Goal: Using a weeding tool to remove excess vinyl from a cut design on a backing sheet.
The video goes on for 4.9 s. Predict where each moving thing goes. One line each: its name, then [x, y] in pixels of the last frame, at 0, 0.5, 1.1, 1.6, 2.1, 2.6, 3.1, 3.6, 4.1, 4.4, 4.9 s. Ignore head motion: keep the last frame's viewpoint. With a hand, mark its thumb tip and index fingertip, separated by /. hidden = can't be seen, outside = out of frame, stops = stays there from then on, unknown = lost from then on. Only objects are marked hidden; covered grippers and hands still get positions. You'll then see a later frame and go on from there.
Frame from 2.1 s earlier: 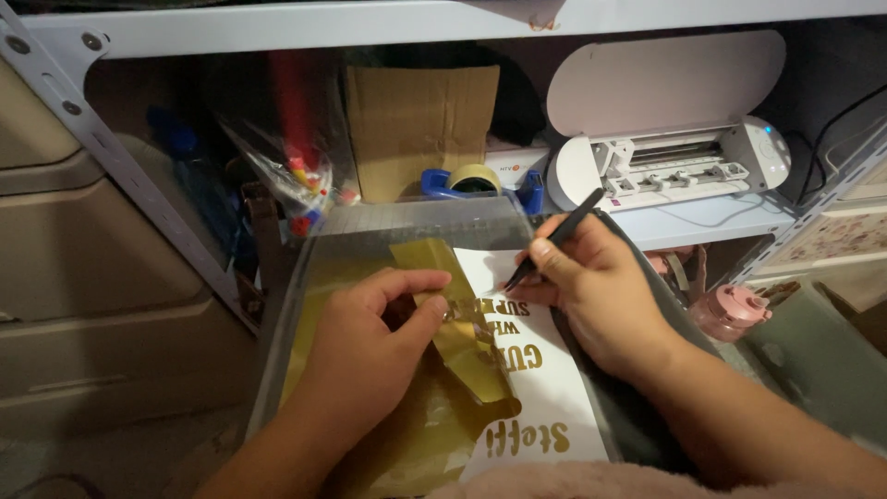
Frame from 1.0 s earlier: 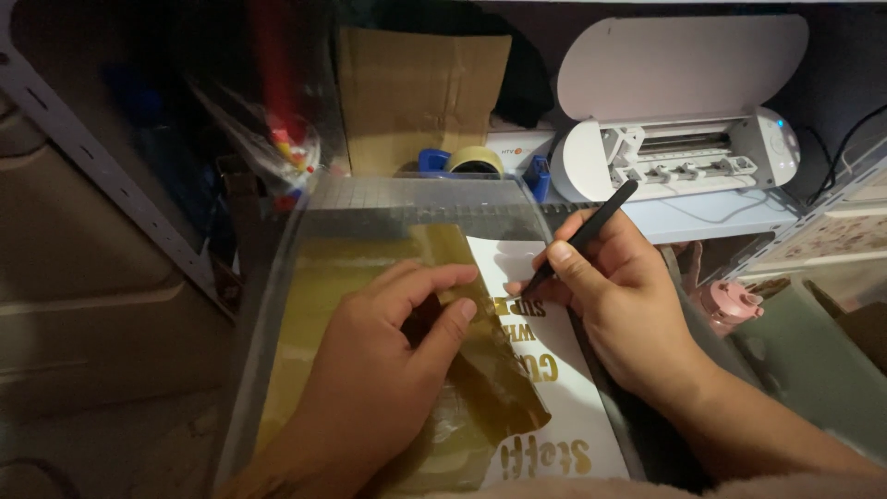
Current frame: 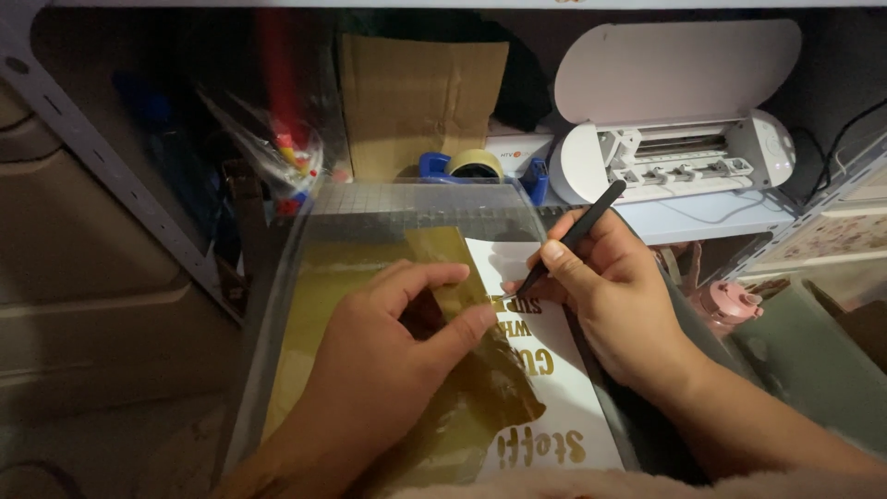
black weeding tweezers: [571, 238] [583, 258] [579, 261] [578, 262] [579, 263] [581, 262] [579, 258] [577, 262] stops
left hand: [487, 315]/[474, 284] [480, 325]/[476, 285] [489, 325]/[481, 283] [488, 325]/[480, 279] [491, 329]/[480, 282] [482, 333]/[485, 289] stops
right hand: [547, 246]/[555, 243] [557, 271]/[562, 263] [553, 274]/[557, 270] [551, 273]/[557, 272] [553, 273]/[558, 276] [553, 272]/[559, 269] [552, 266]/[557, 267] [551, 270]/[560, 272] [552, 273]/[557, 277] stops

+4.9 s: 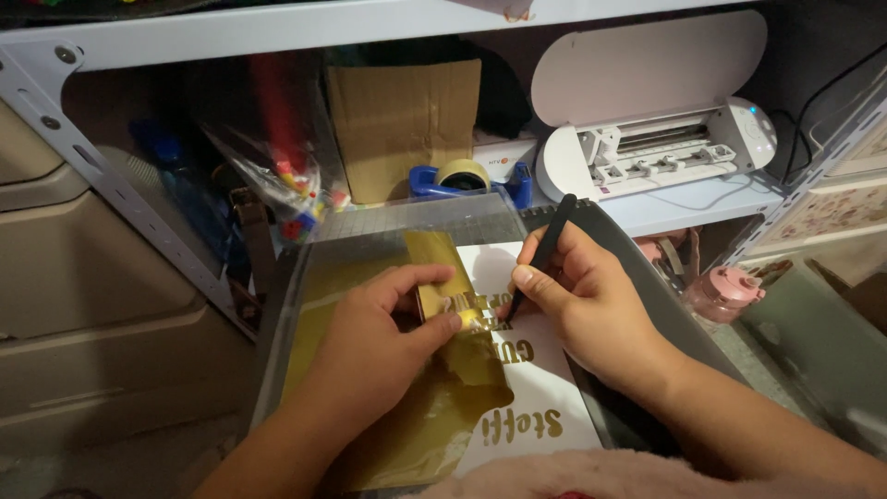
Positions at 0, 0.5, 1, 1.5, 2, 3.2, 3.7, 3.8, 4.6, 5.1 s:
left hand: [457, 323]/[459, 278] [459, 311]/[461, 277] [473, 332]/[464, 280] [474, 338]/[463, 274] [465, 338]/[463, 276] [463, 341]/[460, 276] [467, 342]/[462, 277] [466, 342]/[462, 278] stops

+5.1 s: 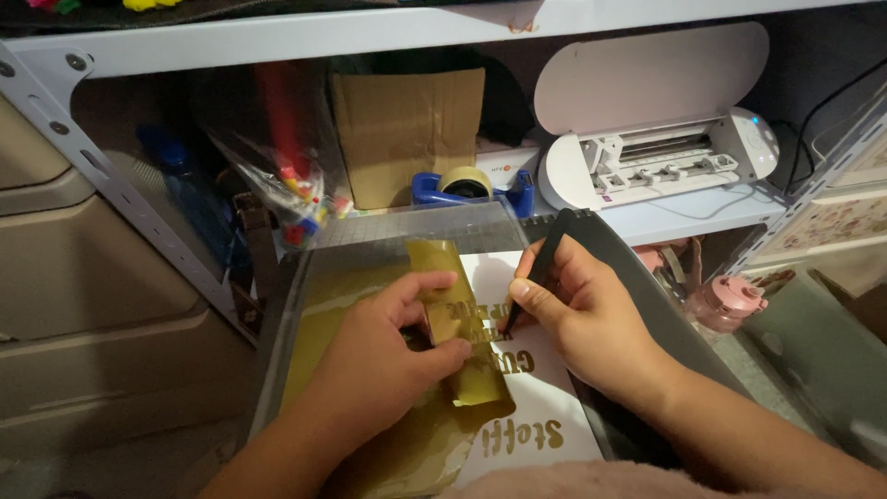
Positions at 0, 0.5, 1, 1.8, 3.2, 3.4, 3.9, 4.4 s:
black weeding tweezers: [538, 270] [538, 271] [545, 266] [551, 258] [550, 269] [549, 272] stops
left hand: [463, 350]/[462, 284] [459, 352]/[464, 286] [462, 351]/[460, 285] [466, 348]/[461, 285] [459, 344]/[475, 342] [473, 343]/[473, 352] [462, 369]/[479, 335] [455, 370]/[472, 337]
right hand: [514, 284]/[521, 284] [514, 284]/[521, 283] [522, 274]/[528, 274] [532, 262]/[533, 262] [529, 272]/[533, 276] [529, 274]/[533, 278] [530, 280]/[532, 280] [528, 286]/[532, 287]

